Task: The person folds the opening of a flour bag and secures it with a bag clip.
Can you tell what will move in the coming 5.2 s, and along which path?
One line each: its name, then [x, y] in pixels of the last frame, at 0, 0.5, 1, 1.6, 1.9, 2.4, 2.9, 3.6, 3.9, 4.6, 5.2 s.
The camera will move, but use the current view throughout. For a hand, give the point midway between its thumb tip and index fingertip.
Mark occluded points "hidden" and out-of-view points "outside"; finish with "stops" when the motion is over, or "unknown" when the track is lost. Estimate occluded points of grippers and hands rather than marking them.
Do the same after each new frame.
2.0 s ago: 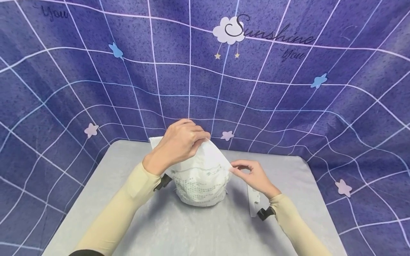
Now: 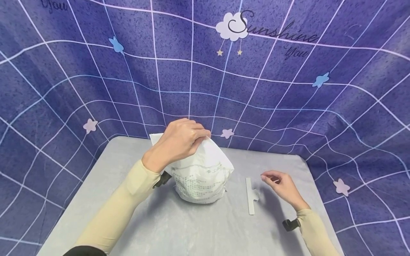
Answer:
right hand: [257, 177] [256, 183] [257, 188] [253, 193] [251, 193] [250, 193] [249, 194] [249, 192] [248, 193] [248, 198] [248, 197]

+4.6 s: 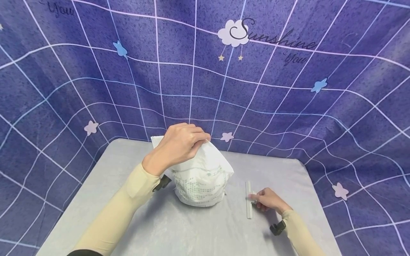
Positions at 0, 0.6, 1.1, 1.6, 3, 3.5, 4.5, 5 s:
white plastic bag clip: [249, 199] [249, 199] [247, 191] [248, 184] [252, 153] [247, 148] [235, 149] [229, 149]
right hand: [248, 201] [247, 200] [247, 193] [247, 186] [252, 159] [248, 156] [237, 156] [233, 155]

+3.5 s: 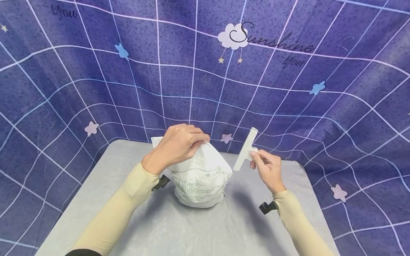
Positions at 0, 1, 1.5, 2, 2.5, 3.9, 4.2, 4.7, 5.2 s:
white plastic bag clip: [247, 149] [234, 150] [229, 150] [226, 151] [223, 151] [220, 154] stops
right hand: [247, 157] [237, 157] [232, 155] [230, 155] [228, 155] [224, 157] stops

